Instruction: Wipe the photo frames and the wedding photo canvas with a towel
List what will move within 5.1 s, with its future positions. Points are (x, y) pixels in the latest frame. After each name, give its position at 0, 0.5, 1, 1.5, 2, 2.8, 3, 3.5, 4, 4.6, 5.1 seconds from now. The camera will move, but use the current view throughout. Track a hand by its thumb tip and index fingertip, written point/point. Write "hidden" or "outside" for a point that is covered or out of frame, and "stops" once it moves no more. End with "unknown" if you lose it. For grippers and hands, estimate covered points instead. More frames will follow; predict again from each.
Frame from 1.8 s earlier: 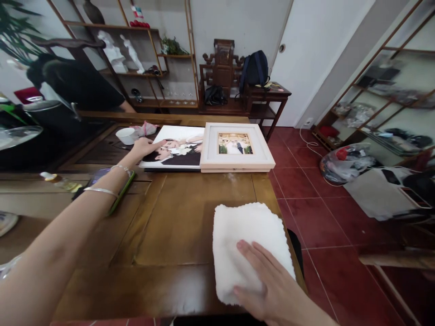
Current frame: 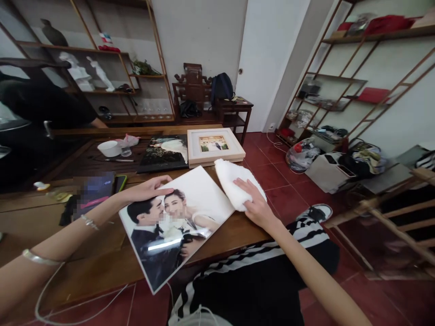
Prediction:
white towel: (239, 184) (222, 183) (221, 185) (221, 184) (218, 179) (212, 182) (214, 173) (191, 186) (193, 199) (156, 194) (127, 166)
white wedding photo canvas of a couple: (175, 223) (191, 212) (186, 211) (189, 211) (193, 206) (194, 202) (195, 198) stops
left hand: (176, 189)/(175, 189) (190, 182)/(187, 181) (189, 181)/(183, 181) (184, 180)/(180, 181) (182, 206)/(176, 189) (182, 198)/(181, 183) (186, 198)/(186, 185) (174, 200)/(166, 208) (175, 191)/(179, 193) (150, 217)/(150, 223) (131, 189)/(138, 184)
right hand: (245, 200)/(241, 210) (220, 198)/(213, 202) (224, 202)/(212, 202) (225, 199)/(212, 201) (219, 193)/(205, 190) (218, 192)/(209, 195) (210, 185)/(205, 188) (185, 212)/(176, 202) (189, 213)/(178, 198) (212, 184)/(212, 173) (210, 189)/(210, 180)

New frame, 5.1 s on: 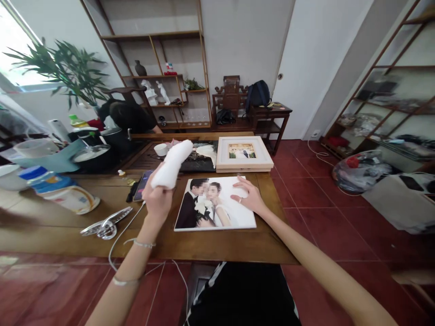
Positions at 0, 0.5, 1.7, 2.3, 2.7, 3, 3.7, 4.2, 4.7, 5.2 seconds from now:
white towel: (170, 166) (184, 186) (186, 186) (188, 212) (189, 180) (188, 192) (202, 202) (207, 204) (191, 198) (194, 184)
left hand: (170, 184)/(175, 181) (194, 195)/(199, 195) (193, 199)/(198, 203) (195, 230)/(197, 241) (198, 191)/(200, 193) (198, 208)/(198, 213) (215, 219)/(215, 222) (221, 227)/(222, 230) (204, 211)/(201, 216) (204, 201)/(203, 204)
right hand: (232, 196)/(233, 188) (236, 195)/(235, 188) (235, 203)/(233, 189) (233, 206)/(232, 189) (234, 206)/(231, 189) (234, 205)/(231, 189) (237, 202)/(233, 189) (240, 198)/(235, 186) stops

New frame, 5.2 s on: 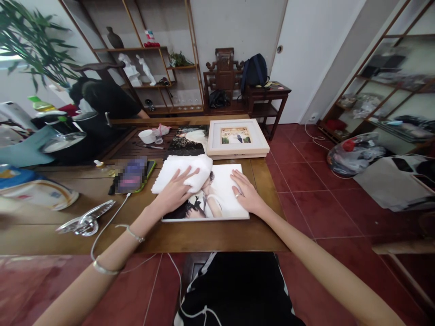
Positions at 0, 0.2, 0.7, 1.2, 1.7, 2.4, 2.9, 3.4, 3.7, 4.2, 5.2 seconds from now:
white towel: (182, 173) (180, 192) (196, 199) (205, 181) (210, 215) (217, 169) (212, 207) (161, 174) (173, 177) (171, 183) (174, 177)
left hand: (194, 191)/(194, 194) (192, 213)/(191, 219) (210, 216)/(210, 222) (221, 196)/(224, 193) (229, 232)/(231, 231) (234, 173)/(230, 176) (230, 230)/(233, 231) (161, 200)/(168, 202) (185, 188)/(190, 189) (183, 197)/(185, 201) (189, 187)/(190, 189)
right hand: (233, 187)/(226, 175) (233, 187)/(226, 175) (233, 186)/(228, 174) (233, 187)/(226, 174) (237, 179)/(229, 173) (231, 190)/(225, 177) (237, 178)/(229, 171) (224, 196)/(221, 182) stops

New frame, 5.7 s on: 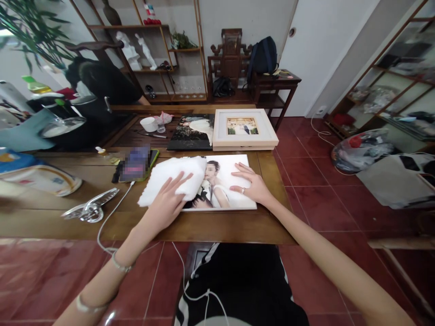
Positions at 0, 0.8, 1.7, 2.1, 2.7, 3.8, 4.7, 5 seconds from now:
white towel: (173, 180) (179, 160) (190, 173) (193, 169) (200, 187) (206, 173) (191, 211) (181, 173)
left hand: (187, 197)/(184, 206) (192, 171)/(193, 174) (201, 186)/(202, 189) (204, 185)/(205, 189) (214, 203)/(216, 205) (223, 181)/(222, 186) (205, 228)/(211, 231) (197, 185)/(196, 188)
right hand: (229, 188)/(229, 175) (229, 189)/(228, 172) (228, 188)/(227, 172) (229, 185)/(227, 172) (236, 178)/(231, 167) stops

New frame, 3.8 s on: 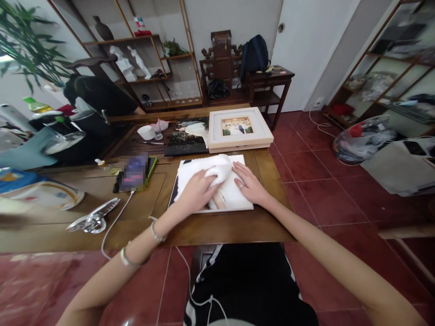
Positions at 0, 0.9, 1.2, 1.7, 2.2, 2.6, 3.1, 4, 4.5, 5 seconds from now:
white towel: (203, 176) (189, 215) (179, 178) (176, 181) (168, 205) (178, 165) (186, 194) (191, 179) (199, 190) (203, 176)
left hand: (220, 183)/(220, 187) (204, 230)/(211, 233) (195, 189)/(195, 191) (188, 197)/(186, 205) (162, 233)/(159, 251) (192, 177)/(187, 181) (191, 214)/(193, 222) (201, 192)/(207, 190) (209, 205)/(217, 205) (215, 189)/(222, 185)

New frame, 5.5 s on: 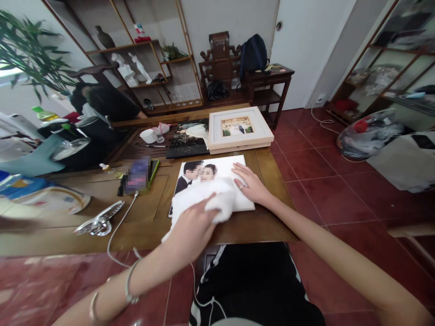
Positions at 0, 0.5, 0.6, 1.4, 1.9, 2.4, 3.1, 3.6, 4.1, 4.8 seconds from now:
white towel: (202, 205) (219, 162) (213, 162) (205, 172) (220, 193) (196, 208) (203, 177) (199, 217) (200, 164) (193, 219)
left hand: (209, 217)/(217, 218) (234, 163)/(233, 168) (225, 166)/(227, 170) (217, 182)/(223, 179) (237, 208)/(240, 205) (203, 225)/(212, 226) (216, 194)/(220, 193) (208, 241)/(212, 247) (212, 172)/(211, 174) (202, 241)/(204, 247)

